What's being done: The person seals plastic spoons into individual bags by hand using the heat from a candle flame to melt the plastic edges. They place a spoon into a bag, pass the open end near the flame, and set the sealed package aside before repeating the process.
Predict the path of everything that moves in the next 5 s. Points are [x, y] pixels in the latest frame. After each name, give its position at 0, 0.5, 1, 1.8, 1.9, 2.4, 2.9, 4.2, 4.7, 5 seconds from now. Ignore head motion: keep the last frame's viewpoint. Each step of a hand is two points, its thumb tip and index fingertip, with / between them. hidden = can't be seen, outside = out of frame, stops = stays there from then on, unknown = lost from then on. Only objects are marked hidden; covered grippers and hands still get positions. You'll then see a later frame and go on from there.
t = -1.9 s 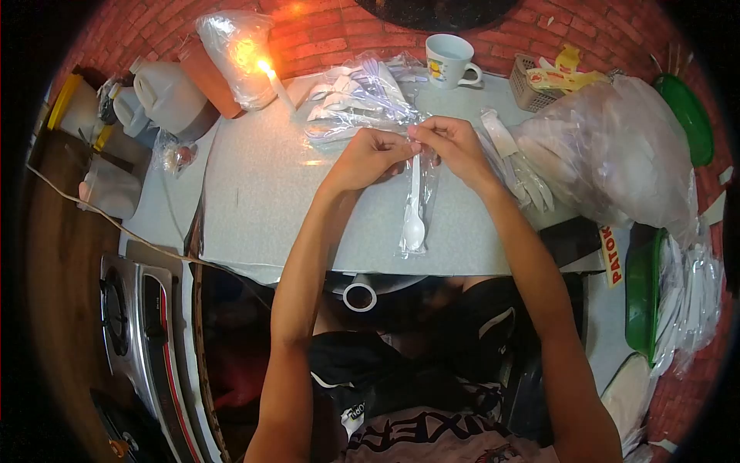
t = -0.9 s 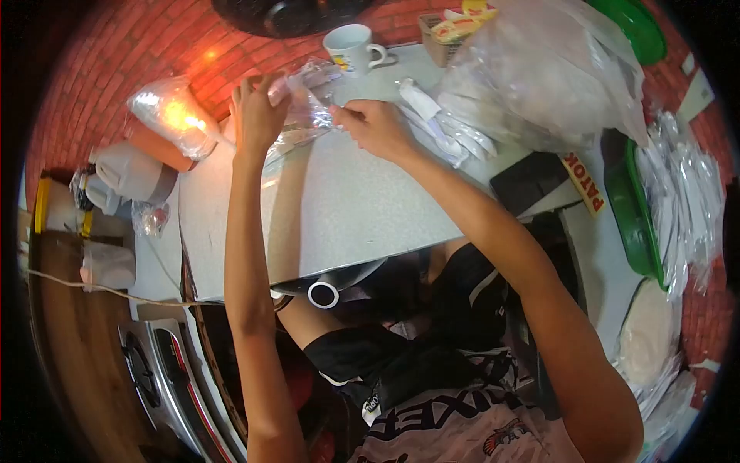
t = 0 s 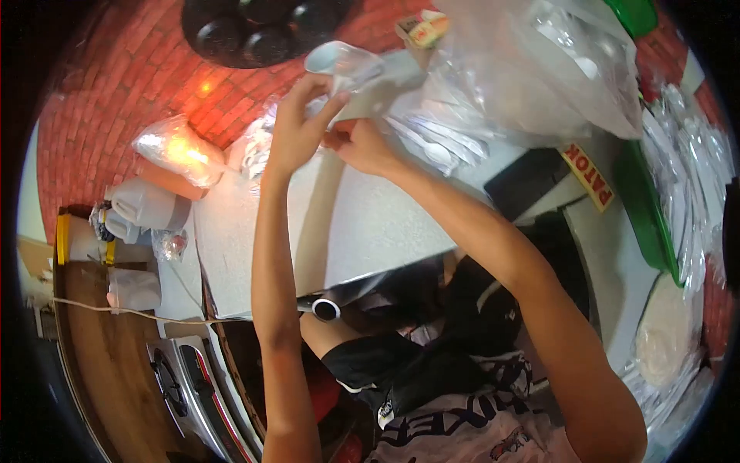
bagged plastic cutlery with white napkin: [353, 72] [328, 152] [326, 180] [323, 197] [317, 198] [306, 187] [310, 173] [243, 182] [228, 180] [225, 180]
left hand: [350, 105]/[344, 94] [327, 161]/[320, 156] [292, 149]/[296, 148] [298, 149]/[307, 152] [295, 148]/[302, 151] [264, 148]/[270, 147] [264, 151]/[283, 148] [219, 175]/[242, 162] [206, 174]/[223, 155] [205, 175]/[221, 154]
right hand: [329, 140]/[330, 141] [320, 129]/[325, 139] [309, 163]/[314, 167] [313, 152]/[314, 158] [308, 168]/[312, 170] [296, 202]/[300, 200] [299, 188]/[303, 189] [302, 206]/[308, 207] stops

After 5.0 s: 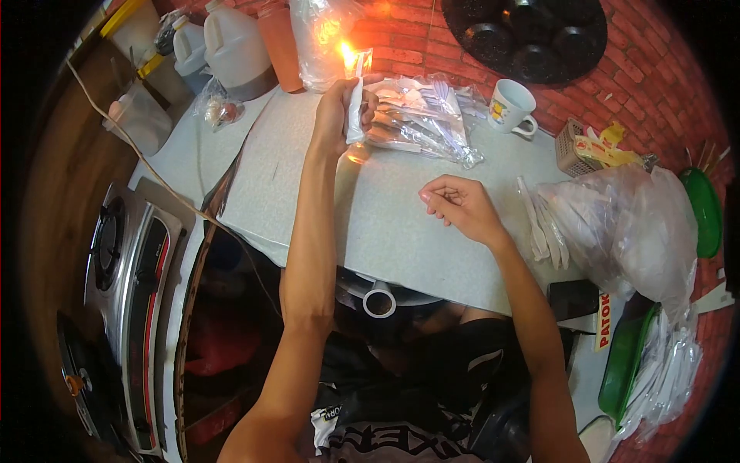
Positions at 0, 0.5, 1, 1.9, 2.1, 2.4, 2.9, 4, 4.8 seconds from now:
bagged plastic cutlery with white napkin: [356, 102] [352, 102] [341, 105] [425, 139] [448, 165] [448, 173] [447, 175] [445, 185] [446, 191]
left hand: [354, 80]/[380, 78] [348, 80]/[374, 78] [334, 81]/[362, 78] [437, 116]/[458, 132] [468, 149]/[481, 169] [471, 157]/[482, 178] [468, 163]/[477, 182] [470, 176]/[475, 192] [469, 181]/[471, 196]
right hand: [426, 196]/[423, 198] [427, 197]/[425, 198] [428, 197]/[426, 198] [481, 158]/[467, 161] [524, 143]/[505, 136] [510, 147]/[494, 147] [513, 144]/[496, 139] [498, 152]/[483, 151] [505, 147]/[488, 142]

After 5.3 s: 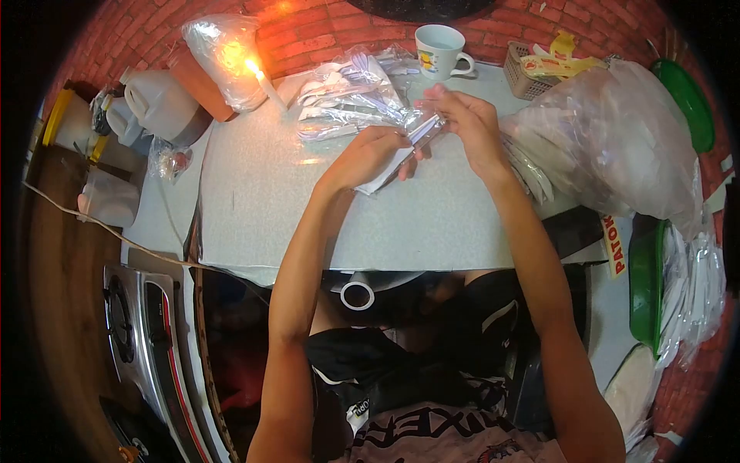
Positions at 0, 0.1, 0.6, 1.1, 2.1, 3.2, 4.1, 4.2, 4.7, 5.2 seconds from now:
bagged plastic cutlery with white napkin: [399, 156] [397, 154] [357, 60] [360, 73] stops
white plastic spoon and fork in clear bag: hidden hidden [501, 159] [508, 166] [383, 113] [380, 127] [394, 160] [393, 160] [389, 149] [390, 141]
left hand: [405, 142]/[417, 158] [405, 139]/[418, 154] [350, 83]/[358, 59] [486, 138]/[494, 130] [347, 85]/[358, 90] [340, 85]/[353, 98] [376, 105]/[374, 125] [375, 104]/[373, 120] [362, 99]/[367, 107] [370, 103]/[381, 115]
right hand: [440, 88]/[425, 98] [433, 99]/[423, 111] [404, 125]/[405, 133] [399, 157]/[394, 142] [440, 108]/[426, 107] [392, 138]/[383, 139] [394, 144]/[386, 142] [393, 147]/[384, 141] [390, 156]/[383, 150] [391, 148]/[384, 139]

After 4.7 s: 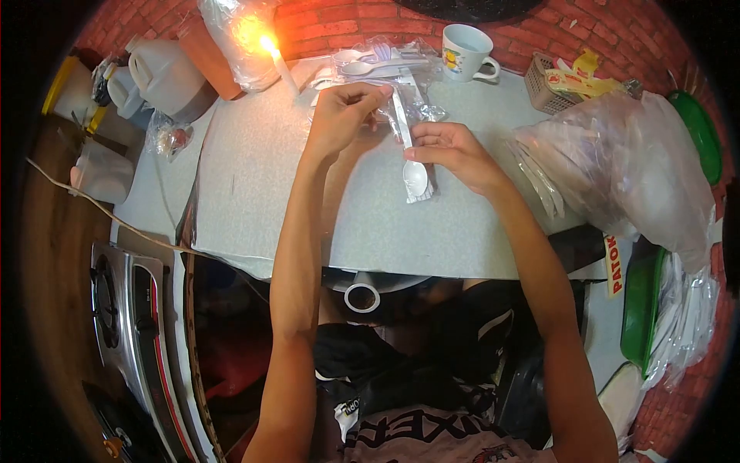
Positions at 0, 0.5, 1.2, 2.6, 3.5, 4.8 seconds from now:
white plastic spoon and fork in clear bag: [408, 147] [411, 139] [415, 129] [423, 139] [430, 135] [400, 149]
left hand: [385, 91]/[388, 100] [395, 97]/[403, 110] [404, 95]/[408, 111] [423, 119]/[429, 112] [428, 124]/[438, 104] [420, 150]/[419, 136]
right hand: [409, 155]/[401, 147] [411, 146]/[403, 136] [414, 125]/[409, 124] [432, 124]/[429, 117] [444, 113]/[433, 118] [433, 138]/[430, 128]

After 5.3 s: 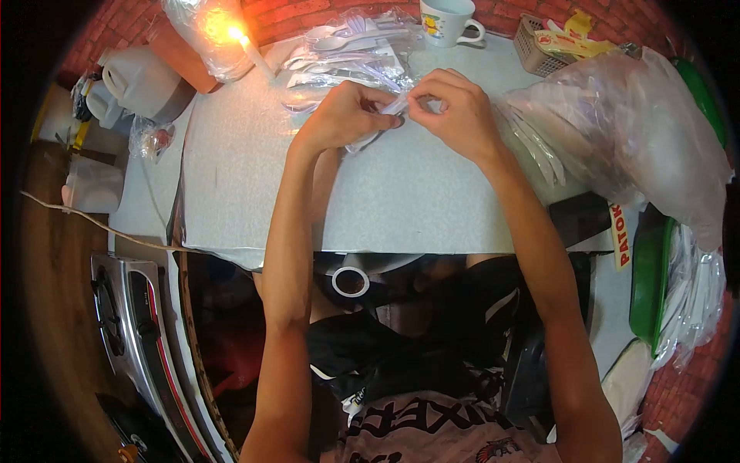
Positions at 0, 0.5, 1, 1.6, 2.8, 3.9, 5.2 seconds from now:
white plastic spoon and fork in clear bag: [377, 123] [370, 107] [386, 102] [399, 105] [402, 170] stops
left hand: [395, 124]/[400, 109] [389, 114]/[393, 97] [401, 111]/[399, 112] [413, 112]/[414, 103] [392, 71]/[399, 77] [398, 88]/[394, 68] [374, 113]/[397, 112]
right hand: [415, 101]/[414, 94] [423, 91]/[425, 85] [480, 56]/[468, 52] [467, 94]/[453, 67] [432, 75]/[414, 78] [424, 85]/[422, 76] [415, 122]/[415, 107]

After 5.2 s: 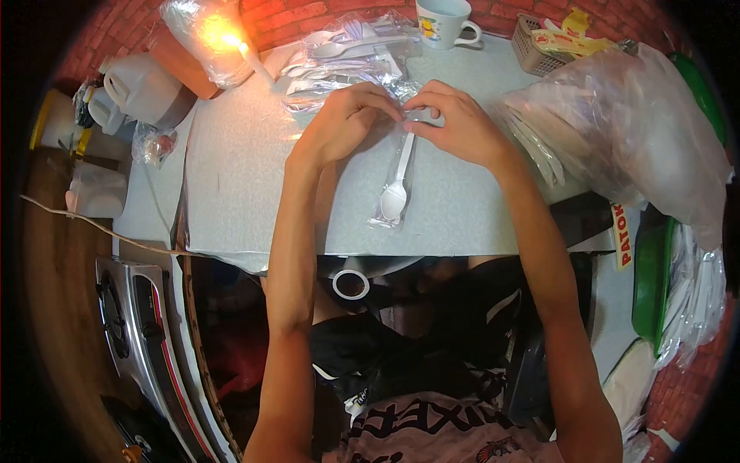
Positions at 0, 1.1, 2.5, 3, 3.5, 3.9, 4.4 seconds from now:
white plastic spoon and fork in clear bag: [400, 171] [393, 159] [394, 147] [395, 147] [397, 145] [396, 144] [393, 134]
left hand: [372, 117]/[395, 116] [388, 90]/[393, 85] [403, 89]/[399, 93] [382, 80]/[390, 85] [380, 72]/[387, 78] [396, 84]/[394, 87] [363, 59]/[380, 74]
right hand: [412, 125]/[413, 110] [411, 105]/[403, 105] [417, 99]/[408, 81] [419, 97]/[410, 78] [419, 97]/[410, 76] [419, 95]/[411, 76] [401, 109]/[392, 111]

